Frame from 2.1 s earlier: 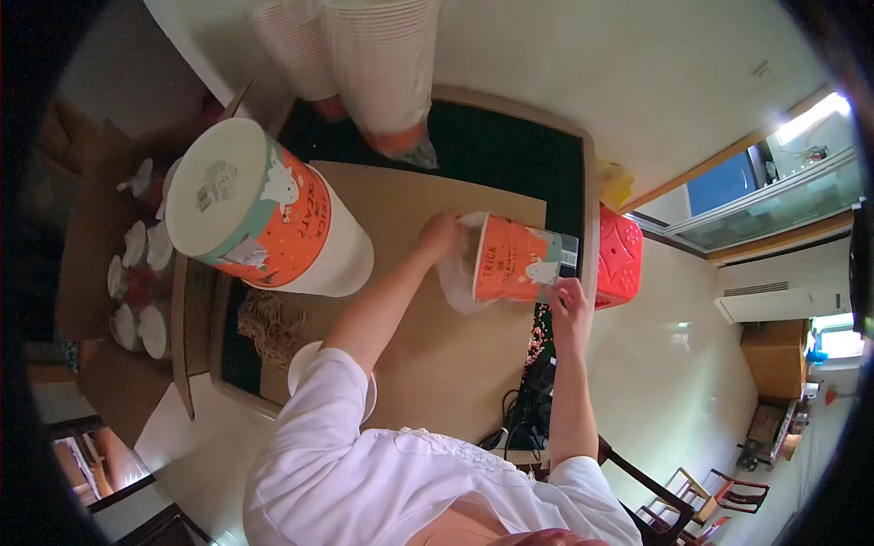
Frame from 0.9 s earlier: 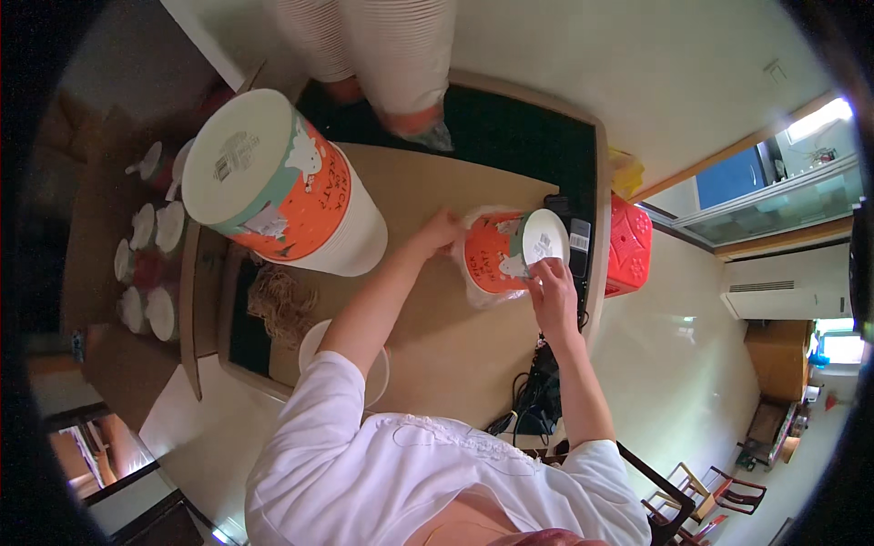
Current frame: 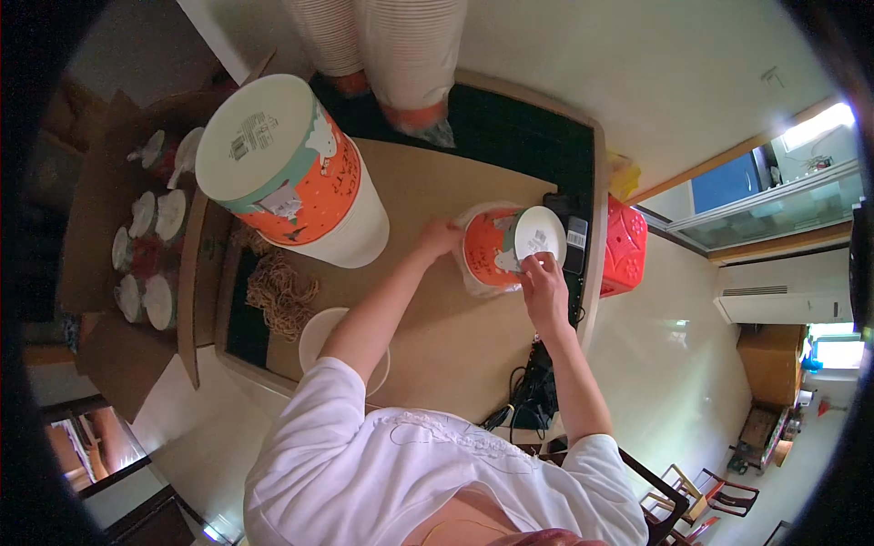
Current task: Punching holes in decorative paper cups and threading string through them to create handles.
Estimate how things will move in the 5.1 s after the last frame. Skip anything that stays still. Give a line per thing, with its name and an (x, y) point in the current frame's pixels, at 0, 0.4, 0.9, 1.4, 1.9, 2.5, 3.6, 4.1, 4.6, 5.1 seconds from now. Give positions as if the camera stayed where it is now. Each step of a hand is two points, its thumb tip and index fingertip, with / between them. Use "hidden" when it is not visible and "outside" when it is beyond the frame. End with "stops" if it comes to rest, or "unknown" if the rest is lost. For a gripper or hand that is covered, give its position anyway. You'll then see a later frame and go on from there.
orange paper cups in clear plastic bag: (505, 247) (502, 245) (493, 233) (497, 226) (495, 227) (501, 232) (498, 244) stops
orange paper cup with white inside: (340, 351) (340, 351) (340, 351) (340, 351) (340, 351) (340, 351) (383, 358) (428, 359) stops
left hand: (459, 237)/(455, 237) (459, 237)/(459, 238) (437, 229)/(438, 230) (466, 262)/(462, 263) (443, 235)/(425, 230) (460, 212)/(450, 199) (274, 341)/(272, 337) (295, 295)/(294, 293) (287, 282)/(282, 280) (239, 269)/(240, 267)
right hand: (524, 276)/(527, 266) (519, 271)/(519, 257) (480, 254)/(474, 242) (490, 231)/(488, 223) (544, 225)/(549, 225) (508, 250)/(510, 223) (434, 341)/(436, 314) (511, 345)/(520, 322) (533, 356)/(542, 333) (524, 368)/(533, 342)

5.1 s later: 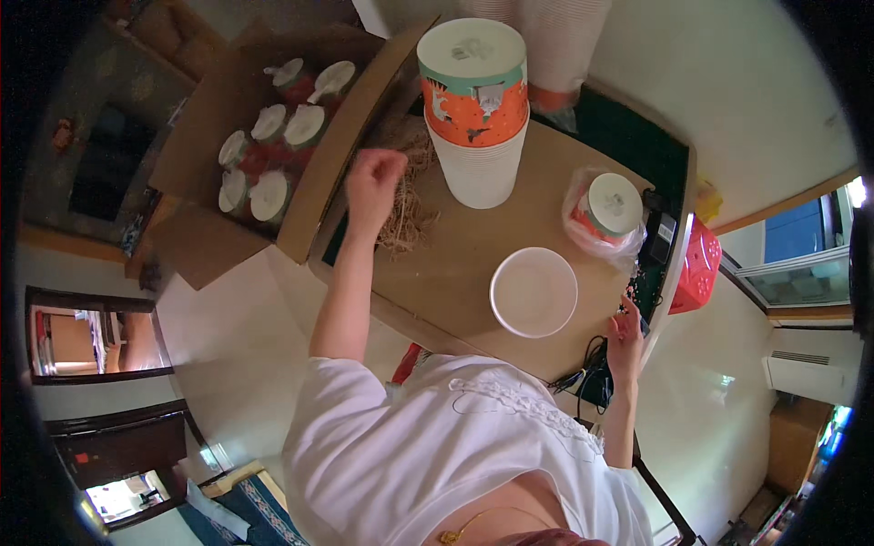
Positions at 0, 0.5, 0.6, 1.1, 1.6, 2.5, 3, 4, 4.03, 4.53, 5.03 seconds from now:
orange paper cup with white inside: (534, 292) (534, 292) (534, 292) (534, 292) (534, 292) (534, 292) (530, 271) (507, 276) (507, 277) (517, 269) (510, 278)
piece of tan twine: (406, 195) (429, 142) (442, 228) (535, 325) (535, 335) (536, 355) (541, 325) (540, 311) (540, 311) (533, 332) (533, 334)
left hand: (396, 162)/(395, 162) (379, 192)/(373, 190) (498, 279)/(496, 275) (527, 316)/(525, 315) (529, 333)/(525, 333) (516, 369)/(515, 366) (503, 310)/(507, 303) (526, 310)/(528, 301) (527, 311)/(529, 302) (537, 301)/(536, 301) (535, 305)/(536, 303)
right hand: (612, 320)/(624, 297) (595, 324)/(599, 304) (558, 323)/(570, 291) (542, 336)/(542, 328) (537, 342)/(540, 338) (526, 373)/(528, 370) (532, 338)/(535, 334) (535, 306)/(540, 303) (536, 306)/(541, 303) (541, 311)/(540, 307) (543, 310)/(541, 308)

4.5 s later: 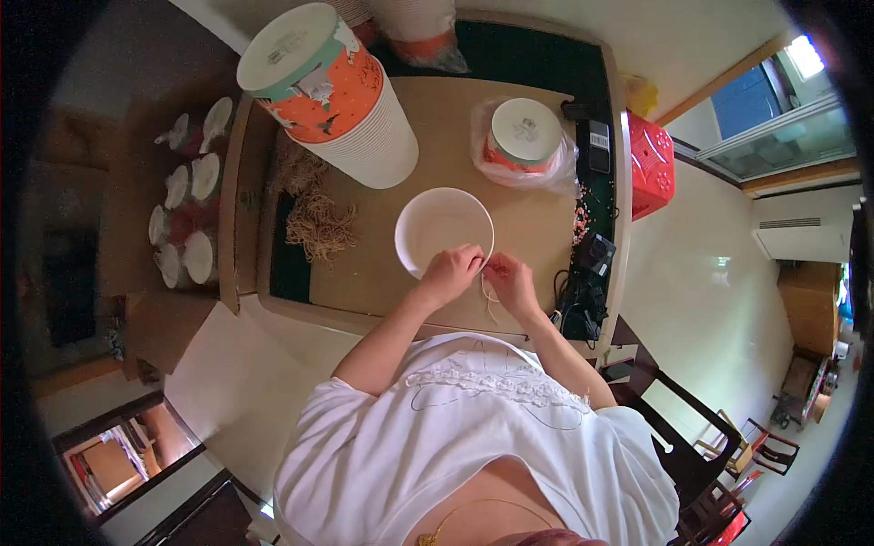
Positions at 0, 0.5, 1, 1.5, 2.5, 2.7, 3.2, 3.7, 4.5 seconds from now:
orange paper cup with white inside: (444, 235) (441, 247) (441, 246) (446, 253) (446, 252) (446, 252) (446, 252) (446, 254) (438, 241)
piece of tan twine: (486, 292) (489, 293) (488, 300) (457, 306) (509, 297) (510, 291) (494, 294) (503, 305) (484, 294)
left hand: (479, 259)/(478, 259) (479, 264)/(479, 261) (464, 254)/(462, 254) (471, 260)/(474, 255) (491, 305)/(491, 307) (490, 304)/(491, 305) (489, 290)/(486, 296) (490, 278)/(484, 271) (469, 269)/(473, 254)
right hand: (488, 268)/(485, 264) (491, 265)/(488, 263) (493, 284)/(496, 272) (461, 318)/(459, 308) (545, 284)/(547, 285) (522, 304)/(523, 280) (500, 297)/(502, 294) (512, 277)/(512, 279) (480, 256)/(483, 257)

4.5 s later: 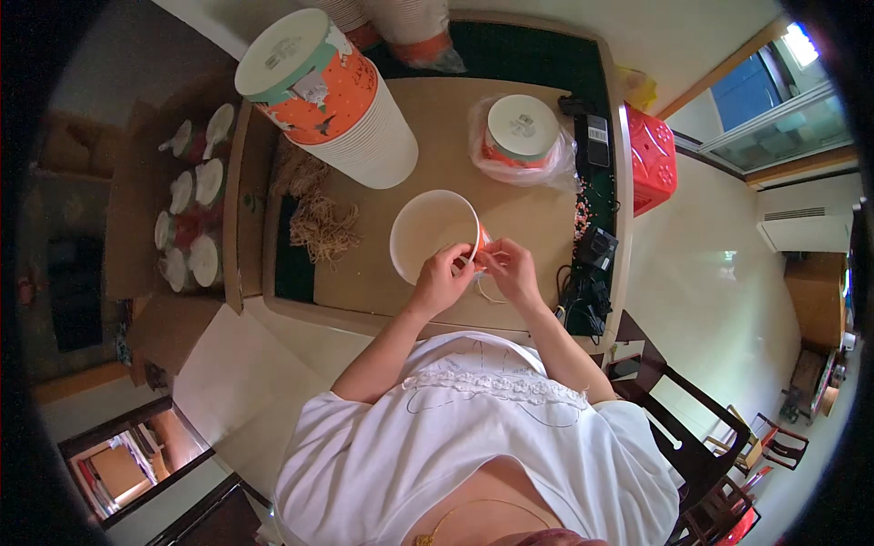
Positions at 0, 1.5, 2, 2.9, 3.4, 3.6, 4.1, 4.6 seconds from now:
orange paper cup with white inside: (437, 239) (444, 265) (444, 263) (432, 259) stops
piece of tan twine: (485, 291) (468, 297) (459, 306) (469, 254) (440, 311) stops
left hand: (470, 266)/(473, 252) (464, 245)/(464, 246) (477, 251)/(471, 246) (475, 261)/(473, 260) (462, 249)/(469, 253) (459, 249)/(462, 253) (458, 253)/(464, 256) (462, 257)/(467, 259)

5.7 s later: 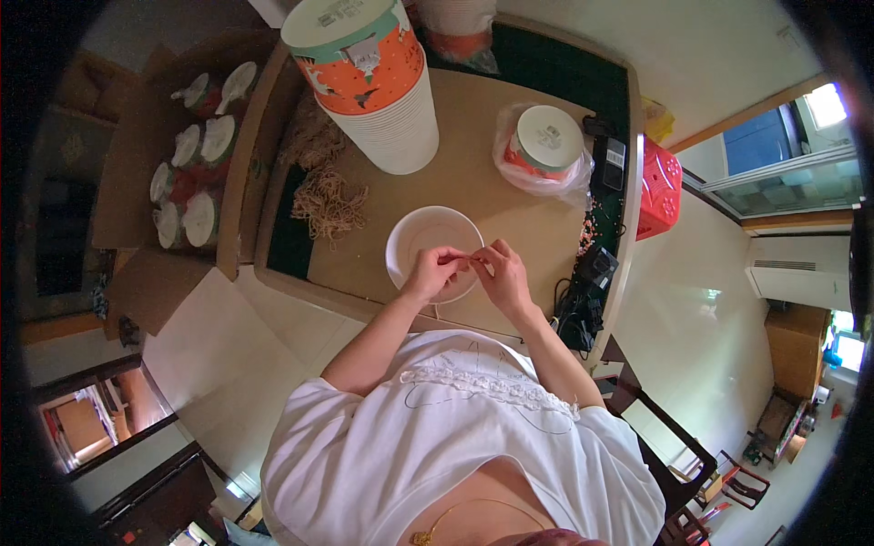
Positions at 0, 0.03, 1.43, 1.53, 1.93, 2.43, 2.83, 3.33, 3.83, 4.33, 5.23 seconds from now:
orange paper cup with white inside: (434, 253) (434, 253) (437, 255) (437, 255) (438, 260) (442, 251) (447, 254) (448, 243) (458, 232) (466, 240) (455, 249)
piece of tan twine: (436, 311) (436, 311) (458, 266) (457, 266) (459, 263) (470, 258) (470, 267) (462, 263) (453, 275) (461, 269) (433, 284)
left hand: (461, 259)/(467, 257) (461, 260)/(466, 258) (454, 260)/(459, 261) (455, 258)/(458, 261) (454, 253)/(453, 258) (464, 260)/(461, 258) (462, 265)/(457, 262) (451, 252)/(448, 252) (446, 265)/(442, 253) (439, 279)/(439, 272) (436, 248)/(434, 240)
right hand: (477, 264)/(477, 260) (477, 264)/(477, 260) (469, 269)/(468, 268) (469, 269)/(469, 268) (471, 268)/(472, 266) (483, 264)/(479, 262) (480, 273)/(480, 268) (483, 283)/(484, 281) (463, 267)/(464, 271) (488, 259)/(484, 261) (594, 248)/(583, 248)

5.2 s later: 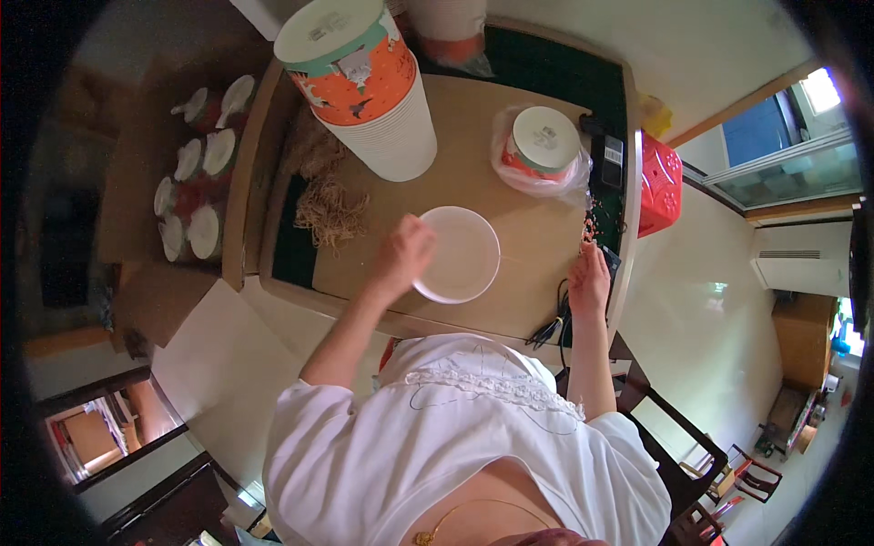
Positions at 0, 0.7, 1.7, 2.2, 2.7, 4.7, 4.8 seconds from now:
orange paper cup with white inside: (455, 254) (455, 239) (462, 233) (468, 233) (469, 230) (479, 222) (475, 220)
piece of tan twine: (434, 289) (472, 249) (477, 253) (493, 255) (492, 253) (500, 274) (496, 283)
left hand: (436, 253)/(433, 245) (460, 256)/(462, 247) (475, 256)/(475, 250) (492, 261)/(490, 251) (490, 256)/(489, 248) (497, 266)/(493, 254) (500, 265)/(503, 250)
right hand: (594, 246)/(583, 247) (485, 266)/(481, 261) (488, 259)/(491, 251) (505, 256)/(507, 250) (502, 261)/(502, 255) (493, 298)/(496, 298) (494, 300)/(496, 298)

